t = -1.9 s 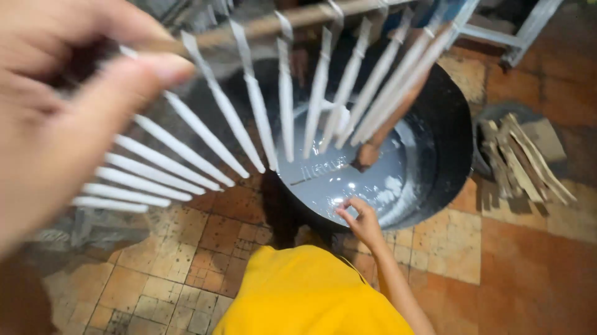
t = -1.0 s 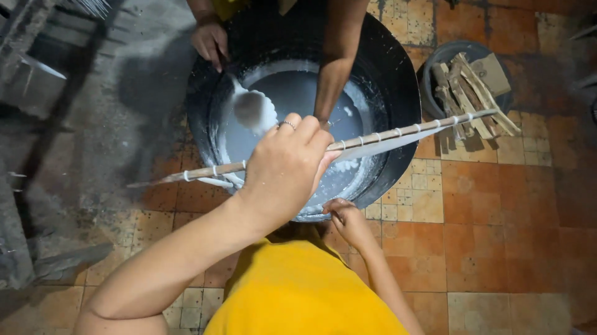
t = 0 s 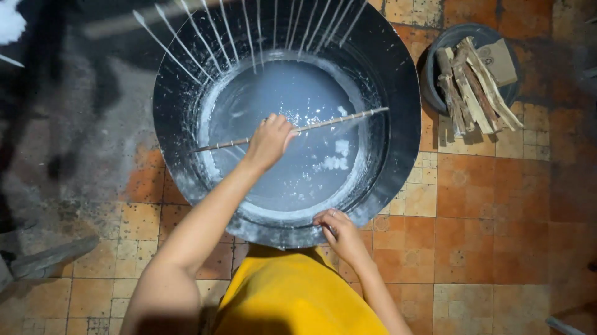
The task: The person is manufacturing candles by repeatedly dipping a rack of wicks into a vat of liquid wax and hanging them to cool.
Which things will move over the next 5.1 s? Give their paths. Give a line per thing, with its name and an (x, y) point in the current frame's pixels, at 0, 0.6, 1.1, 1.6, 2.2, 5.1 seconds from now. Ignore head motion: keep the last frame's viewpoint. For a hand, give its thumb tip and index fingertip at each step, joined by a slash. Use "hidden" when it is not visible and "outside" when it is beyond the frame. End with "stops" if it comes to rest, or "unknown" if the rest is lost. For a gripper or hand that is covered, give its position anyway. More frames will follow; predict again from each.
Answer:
wooden rod of hanging white candles: (294, 130) (284, 140) (286, 130) (293, 124) (331, 147) hidden
left hand: (297, 134)/(291, 131) (288, 146)/(283, 144) (286, 134)/(281, 133) (296, 126)/(287, 127) (344, 110)/(316, 109) unknown
right hand: (323, 227)/(316, 227) (320, 193)/(312, 192) (325, 195)/(317, 193) (327, 219)/(322, 216) (327, 246)/(322, 239) (278, 251)/(270, 244)

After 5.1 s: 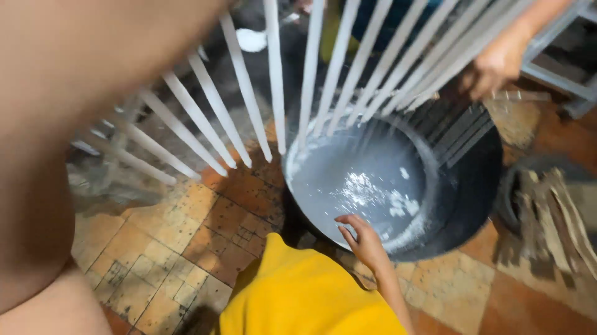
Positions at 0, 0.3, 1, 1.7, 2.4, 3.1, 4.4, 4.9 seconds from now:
wooden rod of hanging white candles: hidden (405, 103) (376, 133) (356, 152) (374, 141) (403, 140) hidden hidden
right hand: (339, 230)/(334, 223) (363, 238)/(357, 232) (389, 236)/(382, 230) (387, 226)/(382, 222) (386, 241)/(379, 235) (378, 250)/(371, 245) (173, 245)/(170, 243) (164, 182)/(161, 175)

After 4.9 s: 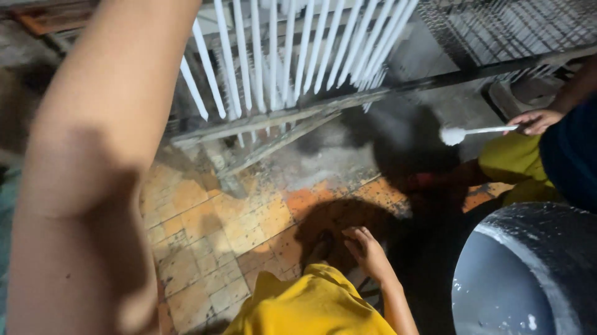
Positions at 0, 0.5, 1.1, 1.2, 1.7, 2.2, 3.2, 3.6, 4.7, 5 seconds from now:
wooden rod of hanging white candles: hidden outside outside outside (339, 29) (344, 52) (357, 57) stops
right hand: (346, 243)/(343, 233) (380, 161)/(377, 154) (371, 112)/(368, 112) (373, 101)/(373, 103) (391, 71)/(394, 69) (391, 76)/(391, 71) (389, 87)/(391, 84) (382, 84)/(386, 83) stops

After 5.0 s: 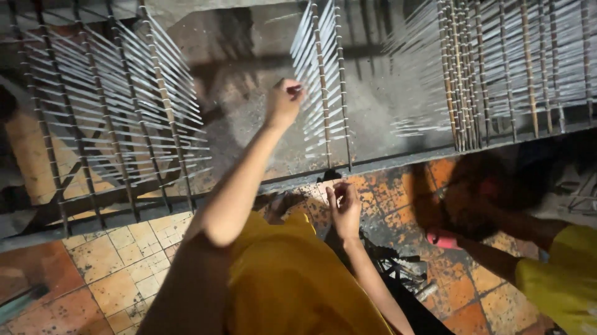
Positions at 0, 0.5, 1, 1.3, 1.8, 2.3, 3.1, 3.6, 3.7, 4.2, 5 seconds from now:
wooden rod of hanging white candles: (173, 104) (173, 104) (168, 98) (175, 98) (178, 93) (110, 176) outside outside outside outside outside
left hand: (304, 92)/(300, 87) (184, 105)/(183, 100) (147, 114)/(145, 109) (178, 116)/(165, 116) (173, 115)/(166, 108) (45, 264)/(59, 252) outside outside outside outside outside
right hand: (327, 188)/(334, 189) (267, 196)/(269, 194) (189, 192)/(194, 188) (170, 186)/(175, 184) (218, 234)/(225, 239) outside outside outside outside outside outside

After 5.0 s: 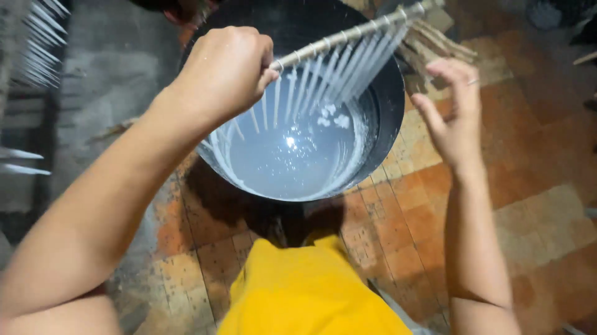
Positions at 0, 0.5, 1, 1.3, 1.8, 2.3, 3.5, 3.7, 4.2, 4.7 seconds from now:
wooden rod of hanging white candles: (280, 88) (261, 73) (268, 111) (274, 122) (262, 110) (266, 56) (305, 42) (303, 43) (293, 50) (295, 66)
left hand: (274, 72)/(259, 73) (257, 77)/(250, 74) (267, 119)/(267, 119) (275, 129)/(276, 129) (259, 116)/(259, 116) (261, 62)/(253, 59) (291, 28)/(284, 25) (289, 29)/(282, 28) (283, 35)/(274, 32) (291, 64)/(279, 62)
right hand: (417, 93)/(429, 66) (339, 120)/(336, 105) (337, 115)/(330, 106) (338, 117)/(332, 109) (340, 118)/(332, 109) (355, 34)/(352, 8) (392, 7)/outside (397, 9)/outside (400, 14)/outside (400, 7)/outside

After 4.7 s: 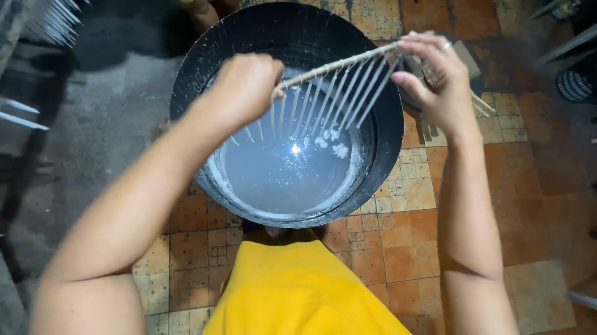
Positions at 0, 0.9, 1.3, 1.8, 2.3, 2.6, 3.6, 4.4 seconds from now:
wooden rod of hanging white candles: (285, 98) (267, 126) (277, 138) (262, 122) (262, 79) (266, 51) (280, 84) (294, 100)
left hand: (280, 95)/(269, 90) (264, 136)/(264, 136) (275, 145)/(275, 145) (254, 128)/(257, 128) (247, 73)/(251, 76) (235, 36)/(242, 33) (301, 57)/(284, 43) (287, 101)/(281, 100)
right hand: (393, 72)/(397, 47) (329, 125)/(326, 114) (304, 138)/(304, 124) (303, 144)/(305, 127) (330, 71)/(346, 40) (330, 22)/outside (371, 64)/(370, 49) (344, 74)/(346, 48)

